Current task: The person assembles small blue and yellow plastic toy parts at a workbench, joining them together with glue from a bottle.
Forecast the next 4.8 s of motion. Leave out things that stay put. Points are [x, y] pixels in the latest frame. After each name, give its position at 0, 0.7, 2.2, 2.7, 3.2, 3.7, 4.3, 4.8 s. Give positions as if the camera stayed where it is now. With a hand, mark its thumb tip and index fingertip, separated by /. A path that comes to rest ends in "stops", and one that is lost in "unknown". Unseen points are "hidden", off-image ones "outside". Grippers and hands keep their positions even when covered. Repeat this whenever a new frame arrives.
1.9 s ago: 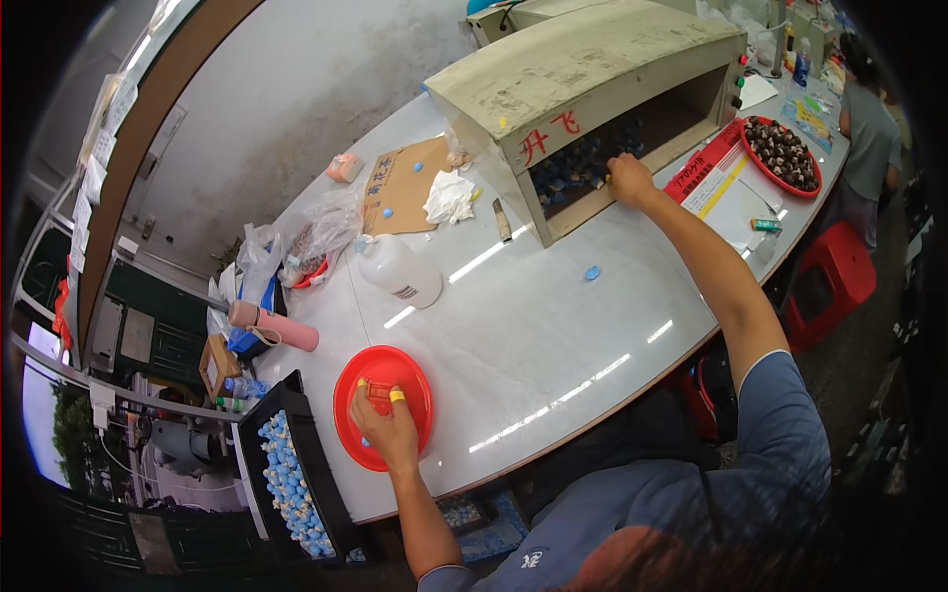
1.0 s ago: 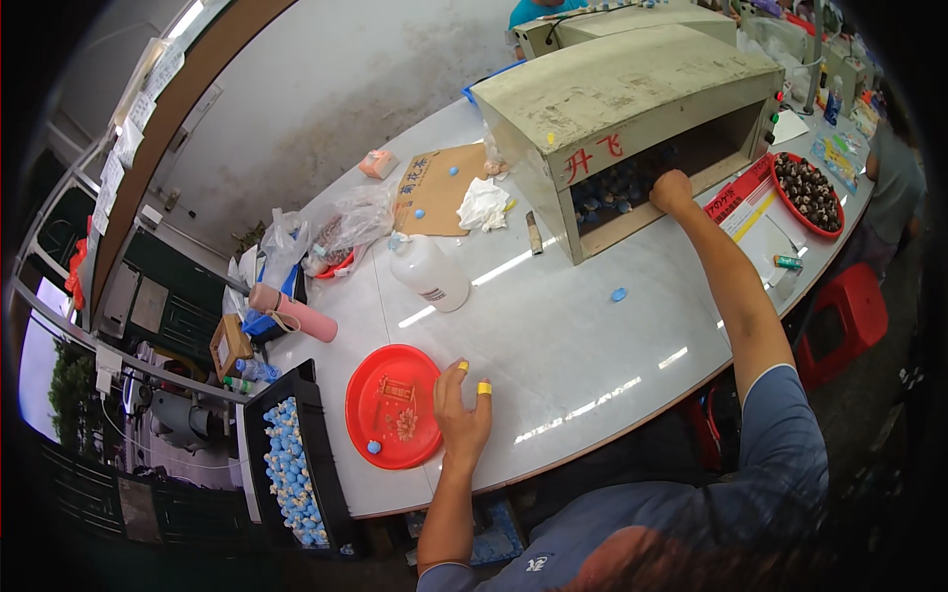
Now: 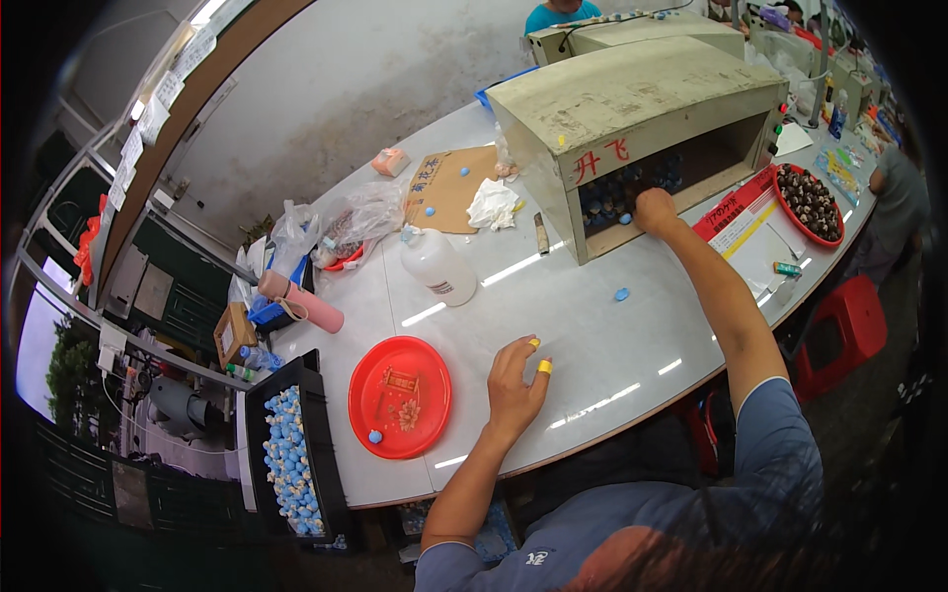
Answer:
small blue and cream toy figure: hidden [596, 353] [582, 363] [582, 362] [578, 360] [579, 361] [578, 359] [574, 353]
small translucent glue bottle: [782, 293] [782, 293] [617, 358] [614, 363] [611, 367] [610, 369] [613, 371] [671, 329]
left hand: [547, 361]/[537, 345] [594, 363]/[597, 345] [583, 365]/[586, 354] [583, 364]/[586, 355] [579, 361]/[581, 352] [580, 363]/[582, 354] [578, 360]/[580, 352] [573, 352]/[577, 346]
right hand: [640, 212]/[646, 212] [598, 346]/[594, 318] [607, 356]/[612, 344] [603, 362]/[609, 353] [600, 366]/[607, 356] [598, 368]/[605, 357] [600, 369]/[608, 357] [667, 335]/[675, 314]

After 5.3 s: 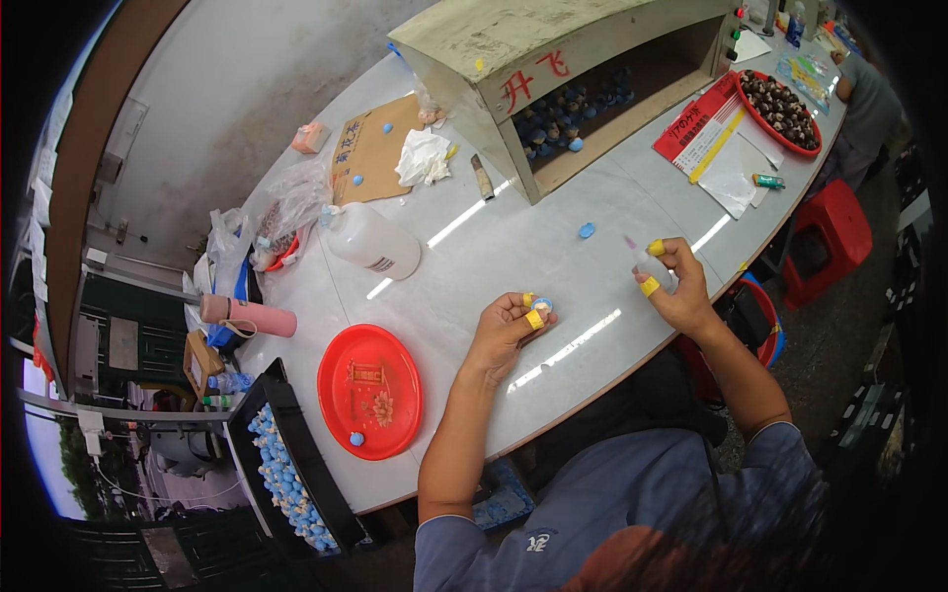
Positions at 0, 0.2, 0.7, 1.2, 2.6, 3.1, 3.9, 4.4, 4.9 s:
small blue and cream toy figure: [541, 308] [542, 306] [537, 305] [539, 298] [534, 283] [537, 287] [540, 286] [522, 293] [525, 300]
small blue plastic cap piece: [587, 231] [587, 231] [587, 231] [585, 227] [539, 276] [538, 283] [540, 283] hidden hidden
small translucent glue bottle: [655, 269] [693, 246] [731, 225] stops
left hand: [543, 310]/[541, 299] [542, 308]/[541, 296] [540, 308]/[536, 296] [543, 300]/[537, 290] [521, 284]/[530, 274] [526, 285]/[532, 278] [522, 281]/[533, 281] [512, 283]/[519, 287] [517, 290]/[522, 294]
right hand: [646, 276]/[651, 254] [684, 244]/[693, 226] [737, 229]/[756, 219] [585, 236]/[582, 218] [545, 282]/[541, 263] [547, 285]/[543, 269] [541, 292]/[547, 277] [523, 279]/[534, 287] [525, 282]/[538, 292]

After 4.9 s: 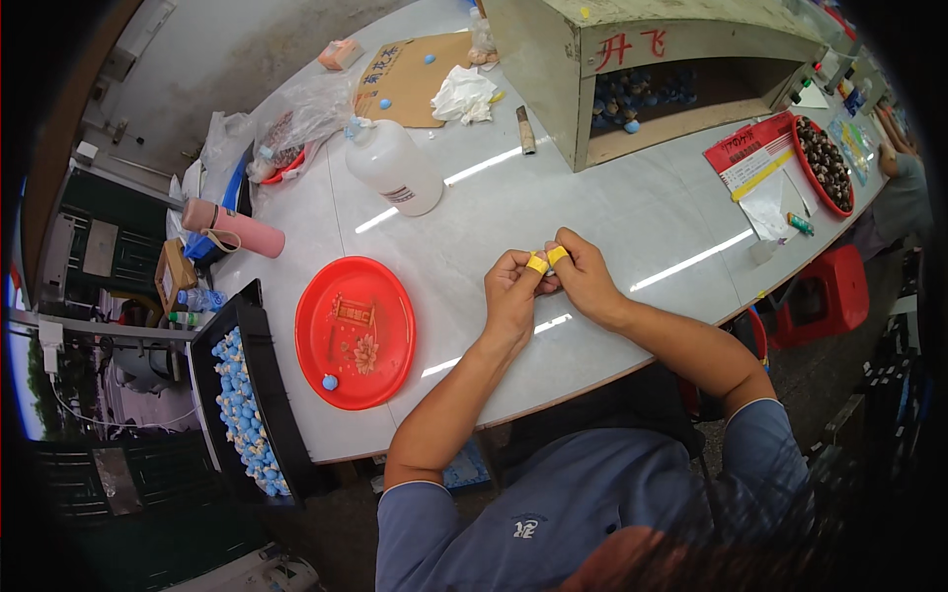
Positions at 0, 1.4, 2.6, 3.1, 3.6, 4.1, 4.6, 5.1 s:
right hand: [551, 248]/[562, 261] [561, 246]/[556, 241] [562, 262]/[555, 257] [560, 257]/[554, 254] [563, 263]/[555, 259] stops

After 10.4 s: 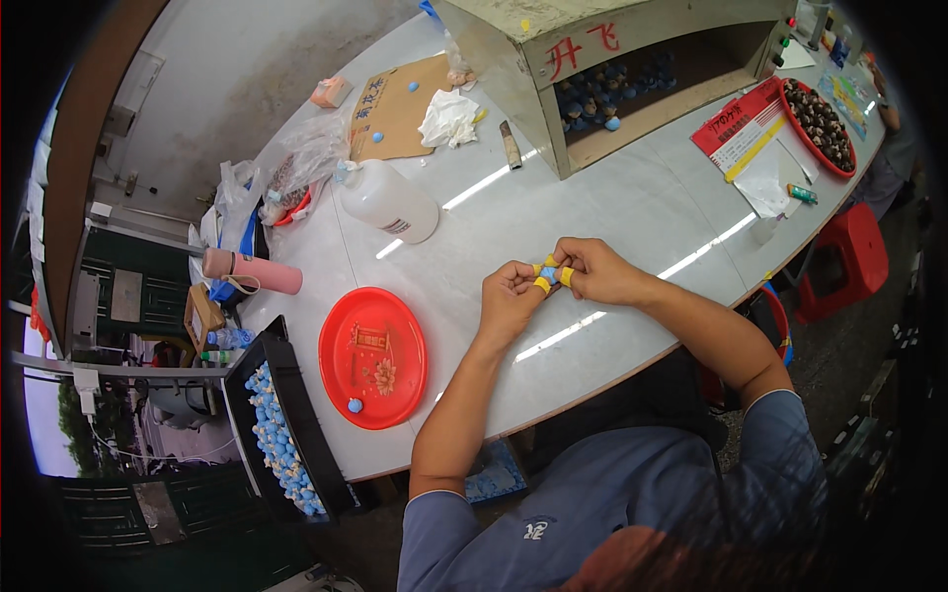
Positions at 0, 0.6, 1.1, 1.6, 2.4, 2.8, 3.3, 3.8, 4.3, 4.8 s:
small blue plastic cap piece: [550, 274] [548, 271] [550, 272] [551, 272] [556, 265] [557, 275] [565, 283] [566, 283] [558, 278] [551, 272]
left hand: [547, 280]/[542, 273] [546, 278]/[542, 269] [548, 280]/[545, 272] [548, 279]/[546, 271] [543, 264]/[550, 259] [544, 269]/[559, 268] [555, 284]/[567, 273] [559, 289]/[565, 273] [562, 291]/[553, 269] [553, 284]/[540, 265]
right hand: [563, 273]/[556, 270] [566, 274]/[556, 268] [568, 276]/[557, 269] [567, 275]/[559, 269] [564, 272]/[562, 261] [559, 289]/[564, 264] [553, 303]/[580, 271] [557, 298]/[579, 271] [567, 288]/[566, 267] [564, 284]/[556, 260]

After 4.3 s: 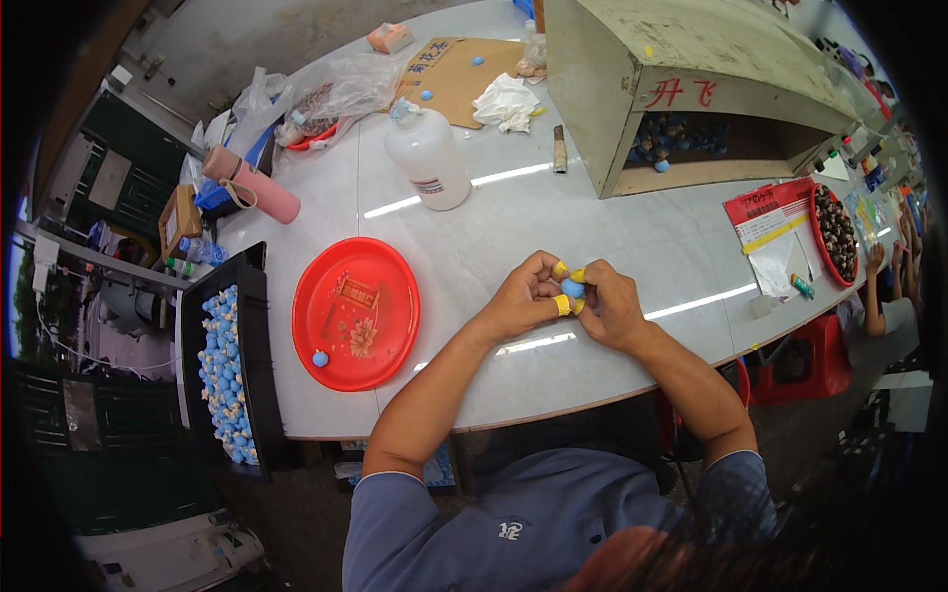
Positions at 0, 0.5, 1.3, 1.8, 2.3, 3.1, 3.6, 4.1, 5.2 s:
small blue and cream toy figure: [572, 289] [566, 279] [557, 270] [555, 272] [553, 271] [556, 293] [557, 302] [560, 299] [564, 273]
small blue plastic cap piece: [572, 287] [566, 279] [557, 270] [555, 272] [554, 270] [556, 293] [557, 302] [561, 297] [564, 271]
left hand: [572, 300]/[569, 277] [565, 291]/[556, 270] [553, 278]/[548, 264] [552, 281]/[546, 261] [553, 273]/[550, 261] [549, 273]/[556, 284] [553, 278]/[560, 290] [556, 277]/[564, 289] [555, 270]/[564, 265]
right hand: [575, 299]/[585, 279] [575, 294]/[577, 269] [572, 279]/[570, 262] [574, 282]/[569, 261] [571, 281]/[566, 259] [555, 312]/[578, 287] [549, 325]/[583, 299] [551, 320]/[587, 297] [572, 284]/[584, 275]

